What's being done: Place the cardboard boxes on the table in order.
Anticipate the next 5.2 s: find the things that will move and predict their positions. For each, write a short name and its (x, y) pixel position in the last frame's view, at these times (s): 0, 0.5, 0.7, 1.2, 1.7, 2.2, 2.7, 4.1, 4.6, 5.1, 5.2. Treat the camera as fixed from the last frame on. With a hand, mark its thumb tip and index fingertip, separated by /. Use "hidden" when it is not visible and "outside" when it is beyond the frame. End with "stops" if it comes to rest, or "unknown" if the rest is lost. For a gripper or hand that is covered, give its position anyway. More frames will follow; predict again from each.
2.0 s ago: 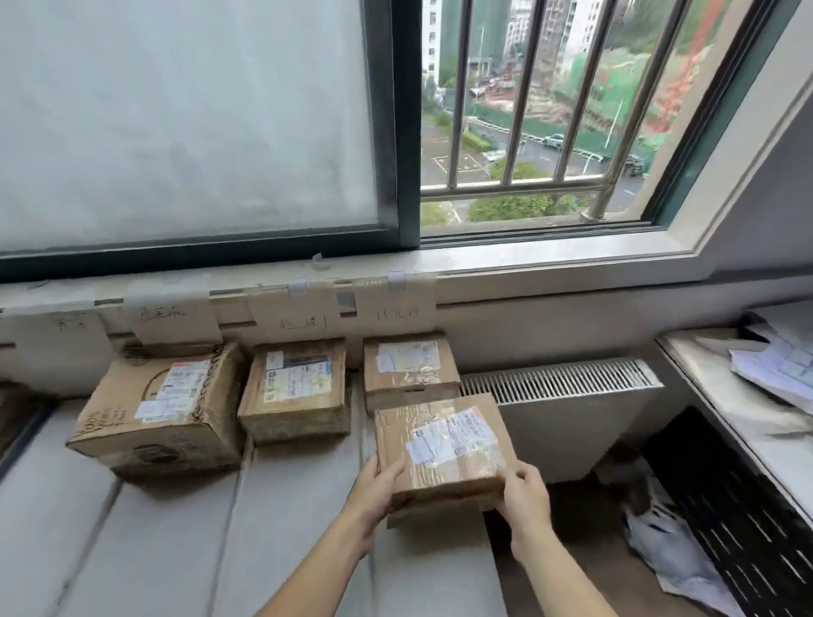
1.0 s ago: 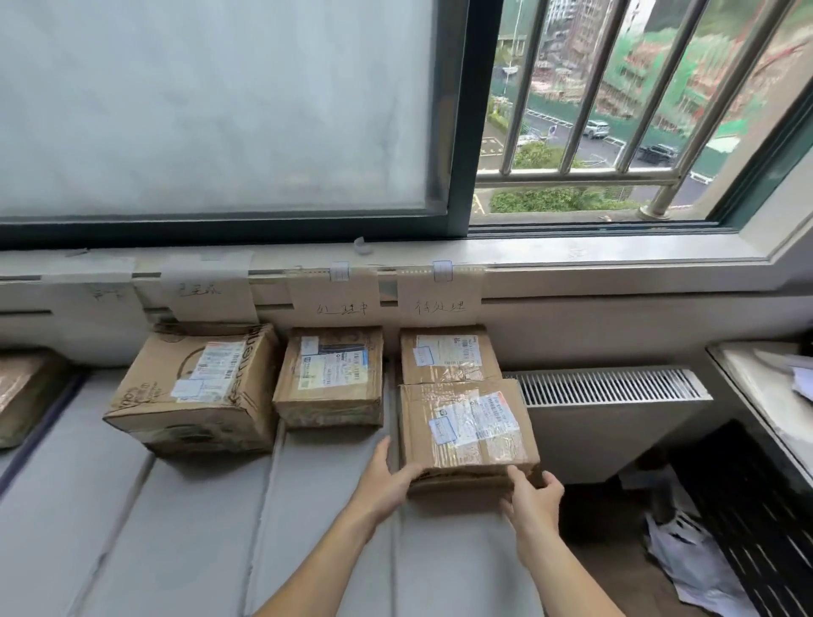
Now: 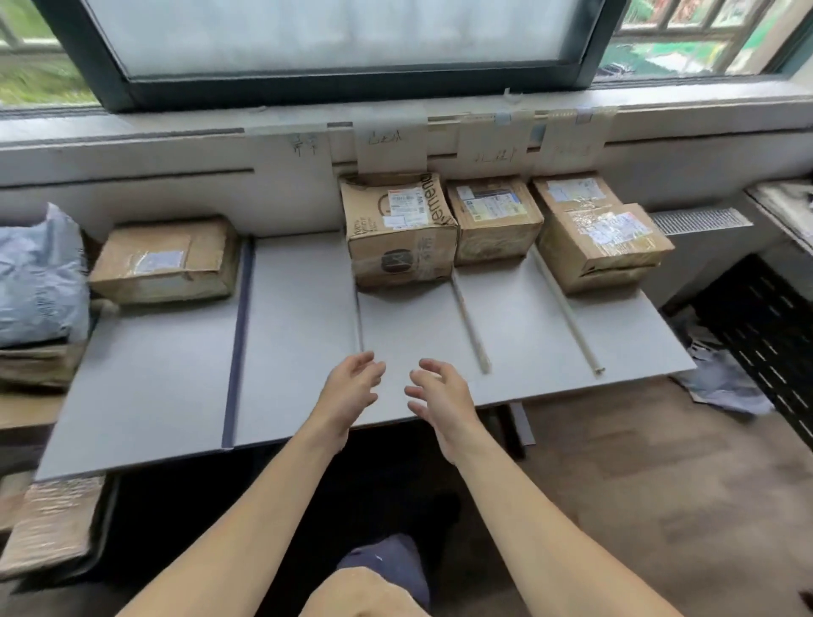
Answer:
flat cardboard box with labels: (165, 262) (165, 262) (165, 262) (196, 264) (207, 270) (178, 232) (176, 204) (215, 213) (174, 181) (210, 194) (237, 209)
left hand: (381, 364)/(374, 354) (169, 376)/(176, 368) (106, 339)/(114, 334) (108, 266)/(91, 287) (117, 267)/(91, 275) (88, 250)/(47, 246) outside/(11, 235) (29, 185)/(93, 183) (90, 144)/(86, 190) (108, 141)/(132, 196) (125, 171)/(126, 200)
right hand: (415, 372)/(419, 362) (195, 382)/(206, 369) (140, 348)/(156, 337) (169, 261)/(202, 252) (181, 268)/(209, 257) (160, 248)/(176, 239) (219, 221)/(220, 208) (202, 230)/(192, 150) (129, 290)/(102, 168) (176, 266)/(214, 194) (182, 249)/(236, 203)

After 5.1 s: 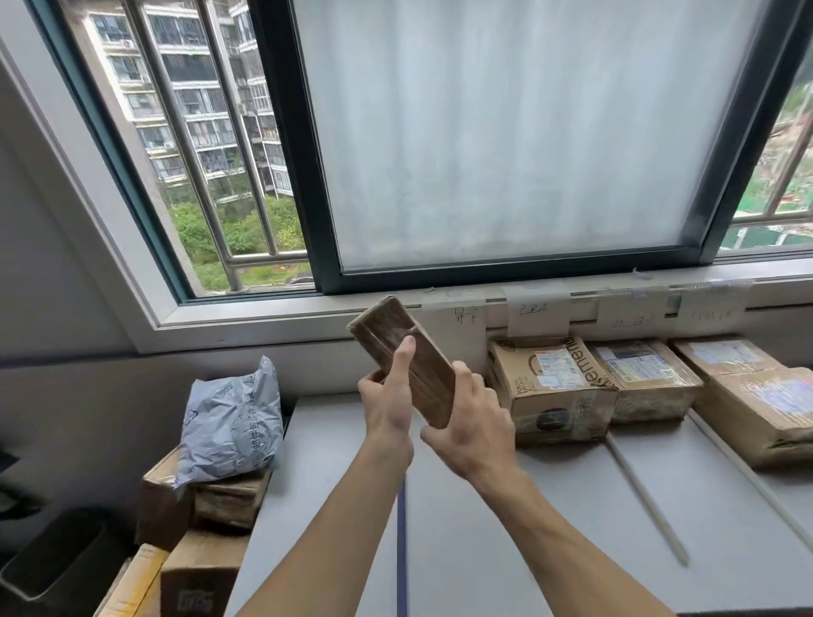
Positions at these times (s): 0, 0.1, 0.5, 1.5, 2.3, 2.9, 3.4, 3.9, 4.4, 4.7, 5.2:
flat cardboard box with labels: (409, 359) (428, 371) (424, 372) (417, 429) (403, 355) (455, 454) (451, 492) (458, 414) (438, 412) (422, 414) (429, 408)
left hand: (417, 337)/(395, 368) (410, 354)/(386, 371) (388, 370)/(385, 374) (371, 376)/(369, 358) (332, 306)/(364, 323) (406, 461)/(404, 452) (399, 490)/(395, 505) (419, 435)/(414, 436) (406, 425)/(389, 434) (391, 421)/(372, 425) (406, 399)/(384, 414)
right hand: (422, 426)/(452, 367) (440, 415)/(467, 374) (482, 408)/(471, 393) (483, 394)/(450, 355) (500, 351)/(481, 313) (527, 453)/(517, 439) (506, 490)/(503, 482) (485, 405)/(509, 396) (464, 392)/(482, 387) (454, 401)/(467, 399) (431, 417)/(441, 384)

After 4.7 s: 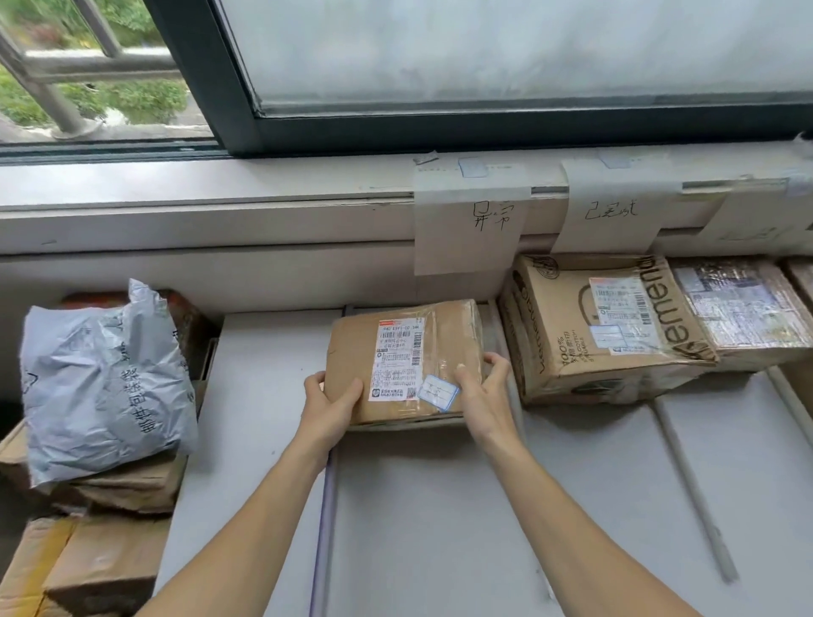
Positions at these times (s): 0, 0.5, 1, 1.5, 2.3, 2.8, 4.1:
flat cardboard box with labels: (406, 364) (417, 353) (424, 335) (426, 334) (426, 334) (435, 335) (435, 335)
gray plastic mailer bag: (107, 385) (107, 385) (107, 385) (107, 385) (107, 385) (107, 385) (107, 407)
left hand: (361, 381)/(333, 377) (384, 355)/(350, 357) (392, 339)/(357, 335) (397, 339)/(365, 336) (389, 368)/(353, 361) (237, 400)/(238, 403) (51, 437)/(54, 433)
right hand: (459, 366)/(478, 357) (422, 384)/(438, 327) (428, 384)/(436, 324) (428, 385)/(435, 326) (430, 382)/(438, 323) (309, 415)/(318, 356) (127, 453)/(163, 398)

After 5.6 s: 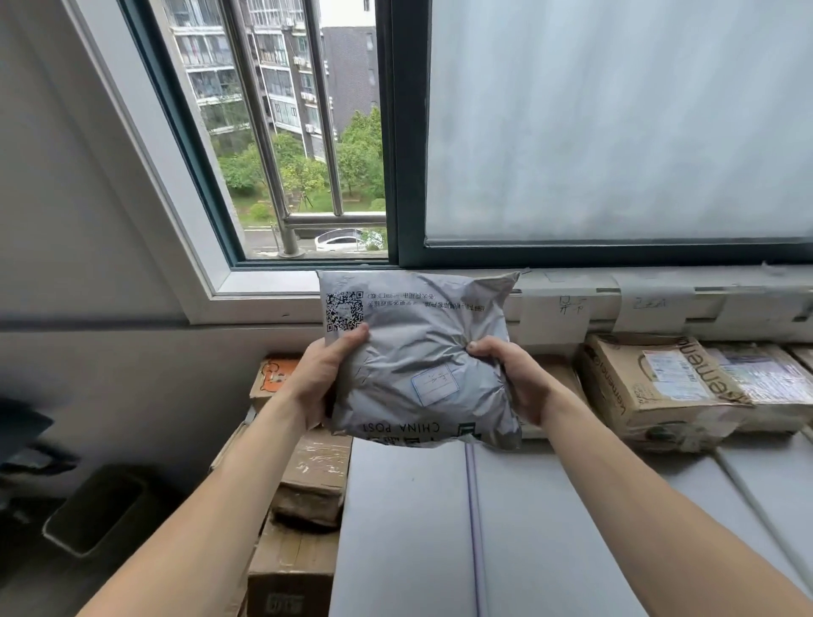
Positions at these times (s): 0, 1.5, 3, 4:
gray plastic mailer bag: (419, 359) (402, 419) (413, 431) (413, 431)
crumpled taped cardboard box: (315, 473) (315, 473) (296, 477) (496, 382)
left hand: (374, 329)/(376, 346) (365, 454)/(357, 449) (276, 458)/(261, 477) (466, 421)/(448, 415)
right hand: (464, 353)/(450, 357) (452, 447)/(457, 433) (314, 512)/(307, 484) (540, 404)/(521, 388)

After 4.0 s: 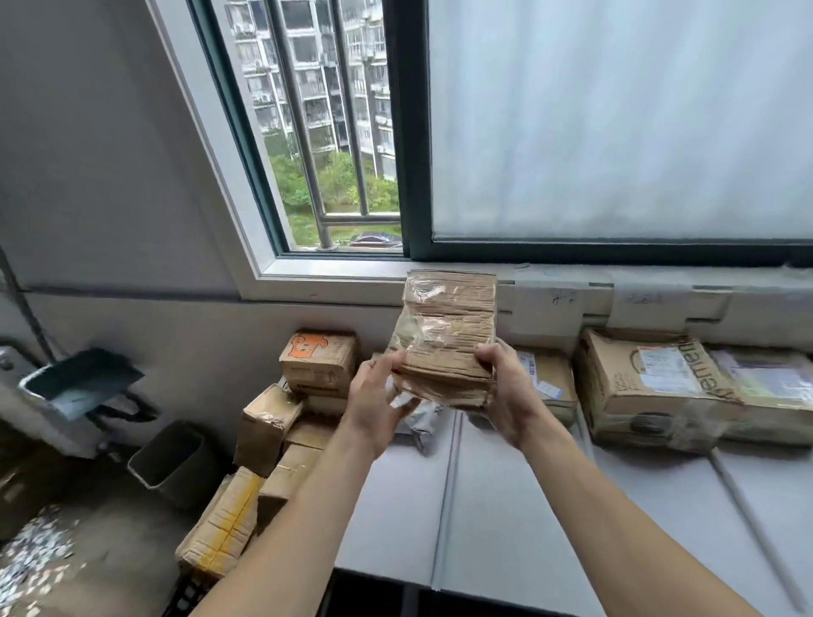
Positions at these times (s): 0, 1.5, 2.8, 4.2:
crumpled taped cardboard box: (445, 336) (548, 227) (576, 232) (549, 213)
left hand: (406, 355)/(404, 359) (534, 185)/(554, 255) (497, 179)/(537, 192) (518, 199)/(540, 217)
right hand: (472, 351)/(467, 343) (523, 298)/(547, 213) (682, 195)/(648, 214) (633, 253)/(604, 243)

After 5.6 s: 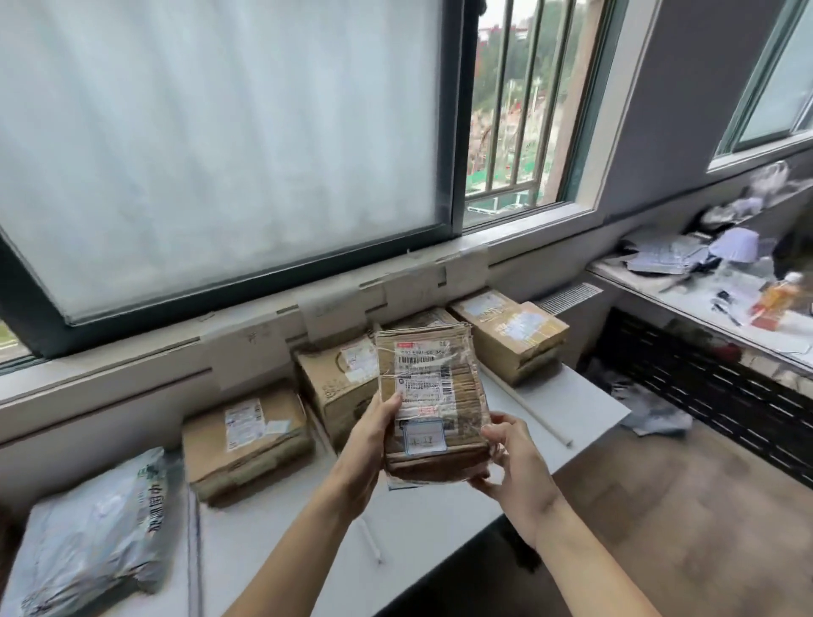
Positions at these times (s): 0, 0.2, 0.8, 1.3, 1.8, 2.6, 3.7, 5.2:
crumpled taped cardboard box: (432, 402) (527, 409) (605, 388) (578, 321) (529, 287) (579, 362) (567, 364) hidden
left hand: (405, 393)/(414, 388) (505, 396)/(507, 398) (593, 368)/(574, 390) (556, 299)/(554, 313) (519, 293)/(509, 298) (560, 369)/(549, 387) (550, 403)/(533, 419) outside
right hand: (483, 435)/(475, 422) (578, 429)/(561, 420) (643, 403)/(636, 406) (601, 305)/(606, 308) (542, 287)/(547, 297) (608, 357)/(613, 365) (595, 381)/(599, 386) outside

